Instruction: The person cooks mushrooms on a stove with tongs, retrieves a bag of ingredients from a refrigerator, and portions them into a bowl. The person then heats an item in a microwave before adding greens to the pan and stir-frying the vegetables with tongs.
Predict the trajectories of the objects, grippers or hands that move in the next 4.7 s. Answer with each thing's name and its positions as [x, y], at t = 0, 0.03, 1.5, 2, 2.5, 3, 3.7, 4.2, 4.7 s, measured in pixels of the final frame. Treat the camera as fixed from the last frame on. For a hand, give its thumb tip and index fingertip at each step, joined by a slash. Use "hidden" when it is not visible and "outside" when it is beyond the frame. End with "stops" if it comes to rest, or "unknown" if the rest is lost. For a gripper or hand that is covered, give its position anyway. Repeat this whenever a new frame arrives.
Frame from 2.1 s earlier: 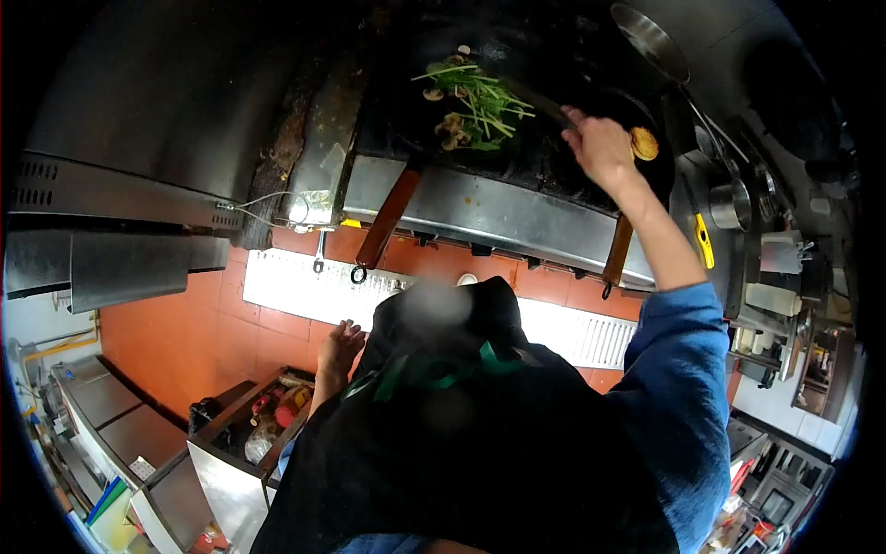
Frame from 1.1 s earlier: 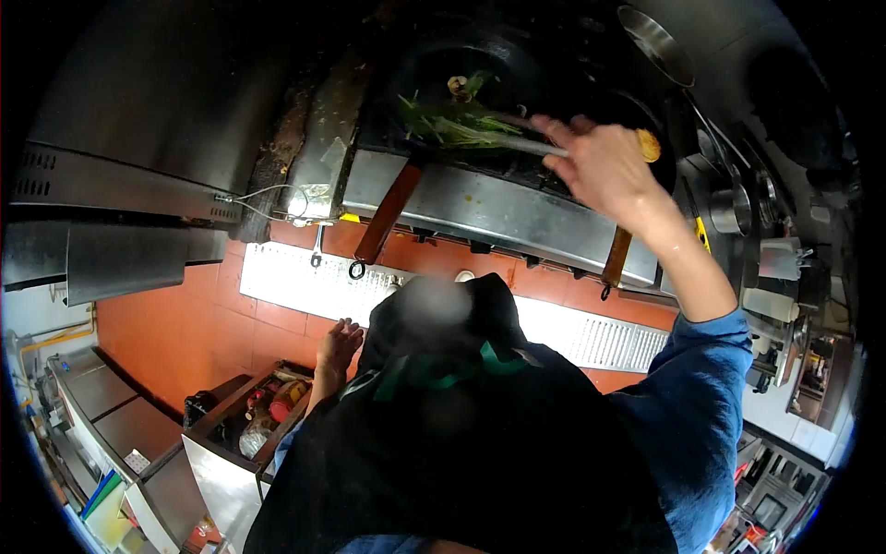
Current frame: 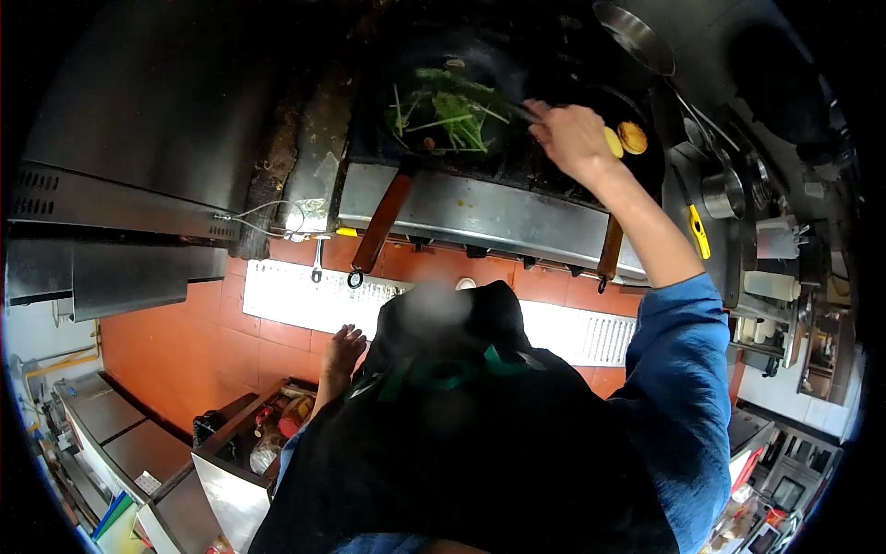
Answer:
metal tongs: [501, 104] [510, 95] [516, 87] [538, 97] [506, 146] [470, 95] [488, 119] [497, 134] [463, 136]
leafy greens with sliced mushrooms: [446, 112] [448, 111] [441, 119] [440, 126] [425, 121] [420, 116] [440, 114] [437, 114] [423, 119]
left hand: [345, 328]/[355, 327] [344, 328]/[354, 326] [413, 256]/[414, 252] [424, 262]/[424, 258] [392, 266]/[401, 262] [346, 347]/[352, 347] [337, 346]/[346, 345] [323, 347]/[329, 349] [316, 362]/[320, 362]
right hand: [541, 125]/[534, 103] [548, 118]/[542, 97] [563, 145]/[570, 125] [571, 126]/[596, 122] [546, 164]/[552, 144] [503, 111]/[514, 100] [520, 134]/[528, 119] [536, 164]/[543, 150] [505, 160]/[513, 145]

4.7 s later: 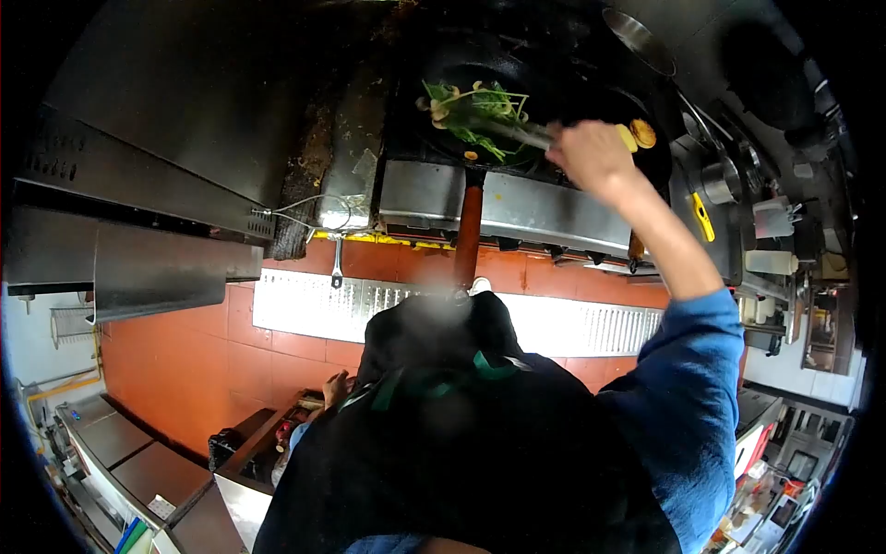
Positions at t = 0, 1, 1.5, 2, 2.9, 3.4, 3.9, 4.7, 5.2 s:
metal tongs: [515, 132] [574, 113] [530, 107] [523, 81] [531, 126] [526, 136] [550, 100] [495, 129] [486, 118]
left hand: [344, 369]/[347, 369] [364, 353]/[371, 353] [365, 355]/[369, 355] [371, 370]/[376, 369] [372, 361]/[377, 364] [373, 355]/[379, 356] [379, 374]/[380, 372] [370, 358]/[374, 359] [368, 358]/[373, 360]
right hand: [555, 153]/[559, 141] [608, 134]/[613, 123] [576, 116]/[569, 95] [546, 94]/[560, 96] [561, 158]/[570, 144] [556, 154]/[559, 126] [581, 133]/[582, 103] [538, 152]/[529, 129] [521, 140]/[521, 111]

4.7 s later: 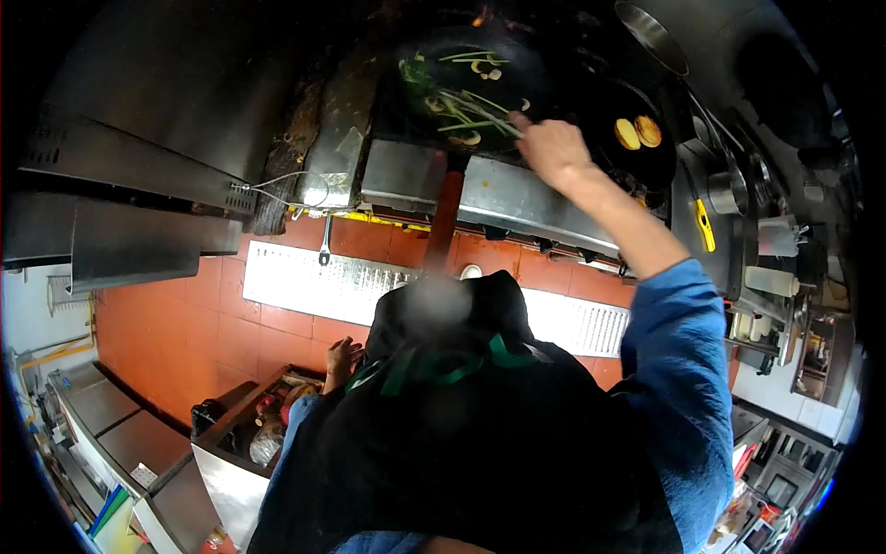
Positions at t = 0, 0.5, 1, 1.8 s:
metal tongs: [485, 112] [474, 100] [503, 88] [542, 97]
leafy greens with sliced mushrooms: [451, 96] [464, 97] [477, 99] [482, 104]
right hand: [528, 139]/[522, 115] [510, 125]/[513, 95] [533, 106]/[529, 83] [581, 115]/[565, 84]

